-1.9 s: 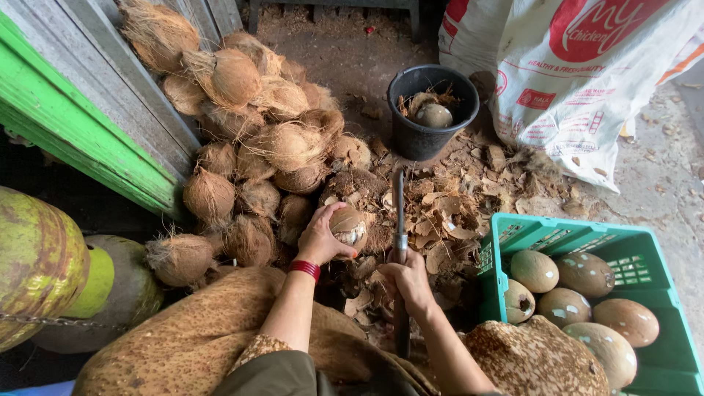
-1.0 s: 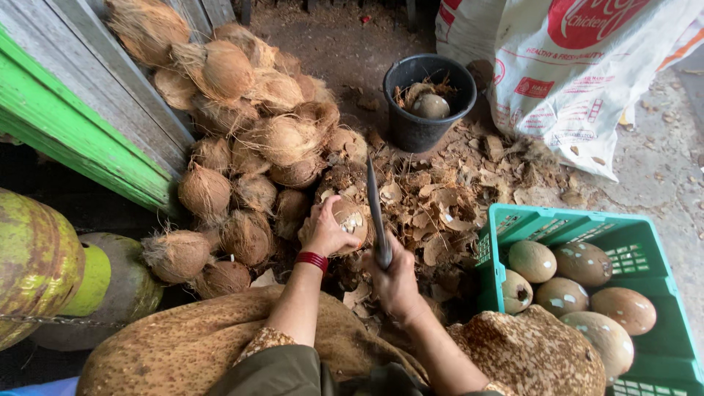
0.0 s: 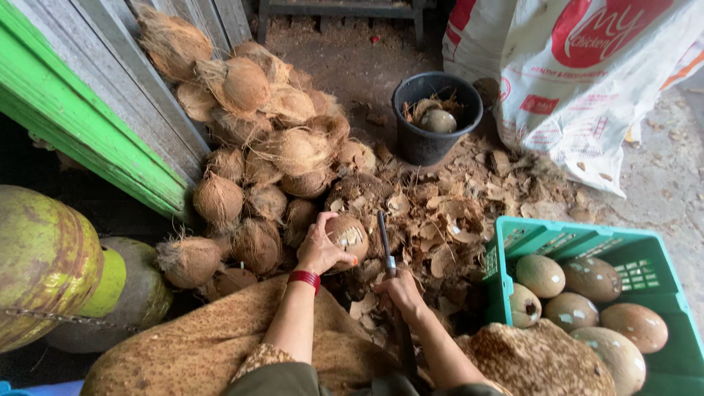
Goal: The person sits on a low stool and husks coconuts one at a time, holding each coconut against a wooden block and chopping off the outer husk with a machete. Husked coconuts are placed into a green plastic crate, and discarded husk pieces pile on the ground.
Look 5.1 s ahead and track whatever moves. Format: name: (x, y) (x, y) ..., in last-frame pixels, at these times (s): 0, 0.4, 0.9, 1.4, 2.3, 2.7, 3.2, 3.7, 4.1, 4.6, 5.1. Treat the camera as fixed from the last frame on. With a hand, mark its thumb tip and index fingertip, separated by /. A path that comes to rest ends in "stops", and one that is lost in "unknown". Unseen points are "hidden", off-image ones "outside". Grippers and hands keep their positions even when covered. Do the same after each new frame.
left hand: (359, 259)/(337, 211) (366, 256)/(352, 204) (362, 264)/(350, 209) (370, 254)/(331, 210) (373, 259)/(345, 210) (365, 262)/(335, 214) (360, 275)/(330, 209) (364, 275)/(353, 224) (364, 265)/(350, 214) (369, 262)/(344, 205) (359, 260)/(345, 211)
right hand: (375, 283)/(383, 290) (378, 281)/(372, 277) (380, 291)/(382, 284) (380, 283)/(383, 277) (379, 287)/(380, 288) (380, 290)/(378, 286) (375, 295)/(381, 290) (379, 305)/(384, 299) (377, 290)/(380, 287) (390, 286)/(394, 287) (386, 287)/(382, 289)

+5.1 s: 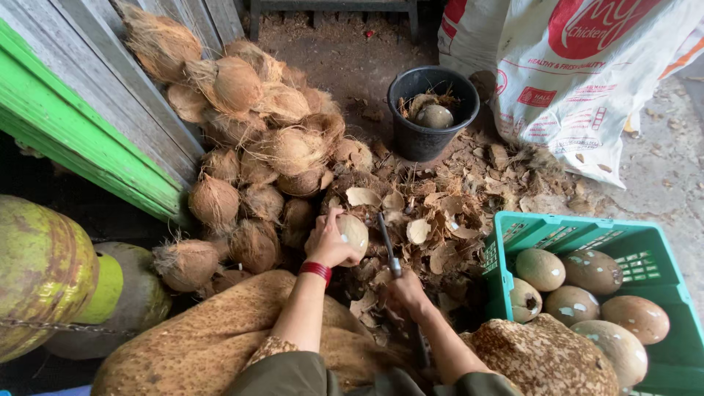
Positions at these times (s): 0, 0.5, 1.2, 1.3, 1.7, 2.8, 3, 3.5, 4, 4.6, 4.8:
machete: (395, 267) (381, 258) (380, 245) (379, 257) (404, 258) (399, 272) (395, 267) (391, 266) (383, 255) (389, 267) (382, 263)
left hand: (357, 261)/(342, 211) (362, 259)/(341, 206) (373, 260)/(352, 205) (377, 260)/(353, 207) (361, 260)/(341, 209) (358, 264)/(347, 215) (362, 249)/(326, 208) (363, 261)/(342, 213) (358, 260)/(345, 210) (353, 265)/(346, 209) (359, 256)/(328, 207)
right hand: (384, 287)/(381, 289) (374, 286)/(380, 282) (376, 270)/(382, 275) (382, 278)/(379, 273) (390, 275)/(394, 274) (383, 295)/(383, 294) (383, 290)/(386, 288) (380, 289)/(384, 284) (375, 272)/(376, 268) (372, 288)/(380, 284) (376, 285)/(382, 283)

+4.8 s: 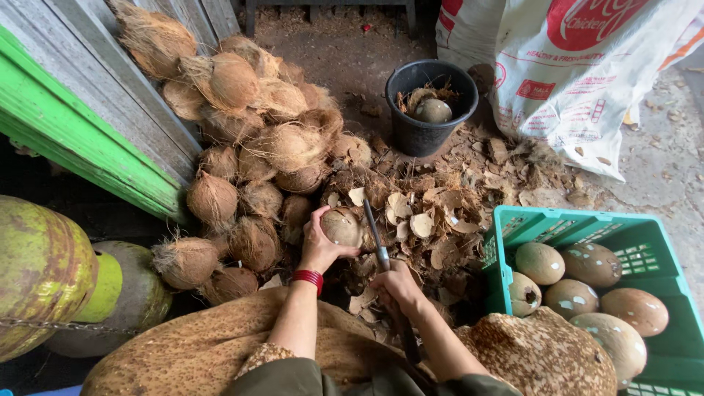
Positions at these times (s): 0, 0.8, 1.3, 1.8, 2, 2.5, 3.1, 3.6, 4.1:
machete: (382, 257) (386, 240) (385, 267) (381, 260) (387, 256) (390, 258) (401, 235) (383, 259) (397, 255)
left hand: (358, 251)/(326, 203) (367, 242)/(329, 201) (360, 257)/(349, 203) (368, 254)/(344, 210) (368, 242)/(338, 208) (361, 257)/(340, 211) (362, 243)/(329, 204) (360, 246)/(326, 201) (365, 249)/(344, 200)
right hand: (376, 279)/(381, 278) (373, 262)/(381, 263) (376, 292)/(380, 289) (378, 277)/(379, 279) (378, 278)/(385, 277) (380, 284)/(384, 283) (384, 262)/(394, 265) (372, 281)/(380, 281) (383, 277)/(386, 273)

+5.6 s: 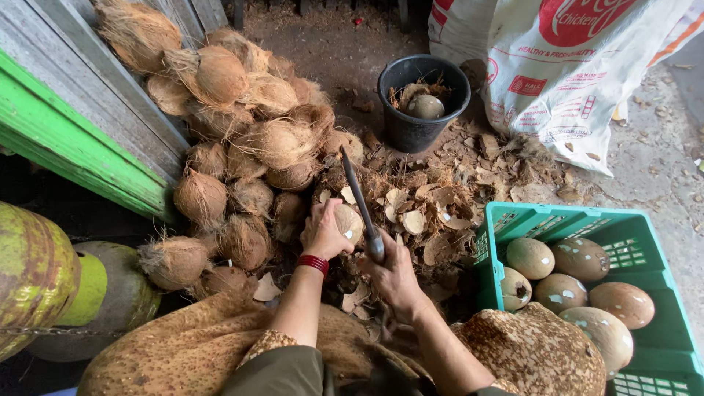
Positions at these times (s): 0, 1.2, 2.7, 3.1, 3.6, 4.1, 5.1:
machete: (371, 233) (384, 253) (369, 258) (393, 235) (383, 259) (393, 254) (386, 260)
left hand: (349, 250)/(339, 201) (355, 236)/(310, 200) (349, 246)/(331, 203) (358, 245)/(335, 207) (357, 248)/(331, 204) (349, 250)/(331, 205) (366, 251)/(364, 209)
right hand: (364, 267)/(371, 261) (371, 279)/(381, 276) (359, 282)/(369, 281) (375, 271)/(383, 268) (372, 280)/(377, 280) (377, 272)/(379, 269) (375, 288)/(380, 287)

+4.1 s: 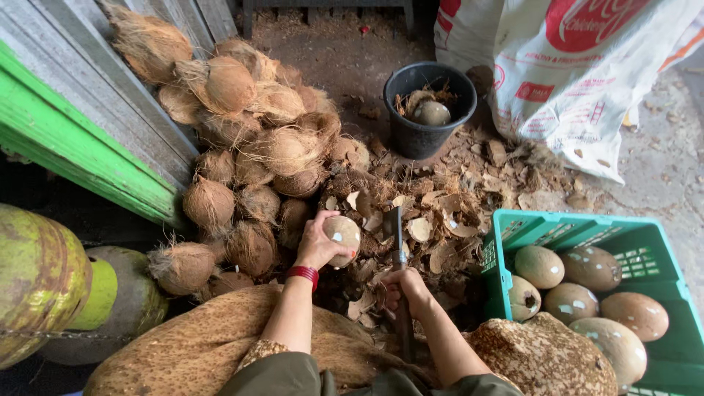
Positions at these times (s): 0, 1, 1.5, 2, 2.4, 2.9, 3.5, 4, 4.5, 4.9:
machete: (399, 262) (392, 268) (405, 251) (371, 258) (383, 259) (399, 260) (406, 264) (399, 262) (407, 243) (396, 261)
pale round coconut: (340, 239) (358, 237) (330, 239) (309, 215) (406, 231) (564, 290) stops
brown fibrous coconut: (229, 285) (229, 285) (229, 285) (229, 285) (229, 285) (229, 285) (222, 293) (236, 292) (302, 234) (356, 235)
left hand: (354, 257)/(337, 212) (372, 259)/(370, 217) (328, 234)/(315, 225) (264, 209)/(316, 189) (390, 215)/(404, 216) (391, 218)/(382, 198) (241, 286)/(203, 313) (238, 263)/(212, 287) (290, 224)/(288, 228) (380, 229)/(348, 189)
right hand: (383, 280)/(385, 277) (381, 296)/(386, 296) (388, 275)/(396, 272) (371, 284)/(374, 278) (392, 274)/(390, 274) (393, 279)/(397, 275) (403, 280)/(409, 280) (400, 280)/(404, 271) (390, 261)/(394, 261) (379, 278)/(385, 281)

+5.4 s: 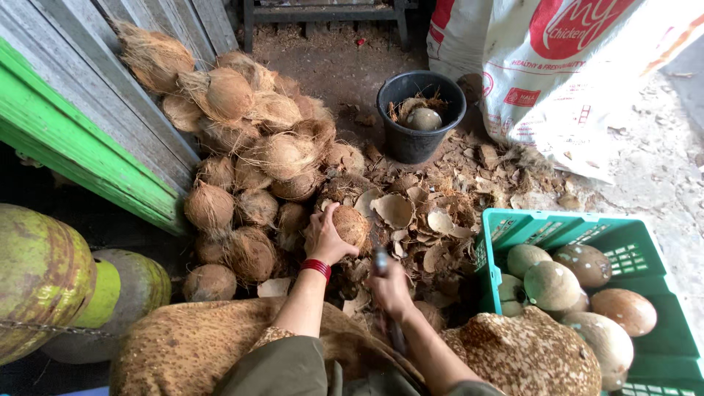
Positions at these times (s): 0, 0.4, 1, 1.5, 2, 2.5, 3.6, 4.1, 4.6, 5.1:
machete: (381, 264) (410, 223) (404, 253) (404, 228) (394, 247) (391, 268) (406, 235) (410, 213) (401, 227) (390, 253)
brown fibrous coconut: (347, 228) (342, 225) (344, 236) (345, 226) (346, 232) (348, 234) (341, 232) (337, 234) (346, 229) (330, 236)
left hand: (355, 255)/(335, 201) (357, 251)/(330, 200) (346, 251)/(355, 214) (360, 248)/(335, 199) (359, 254)/(346, 205) (355, 259)/(338, 208) (353, 254)/(336, 207) (351, 259)/(331, 212) (360, 245)/(333, 203) (347, 253)/(318, 206)
right hand: (369, 274)/(373, 269) (382, 253)/(393, 256) (393, 276)/(399, 273) (391, 257)/(394, 258) (384, 271)/(387, 269) (374, 294)/(380, 293) (388, 254)/(388, 260) (387, 257)/(394, 260) (386, 260)/(396, 260) (381, 270)/(386, 266)

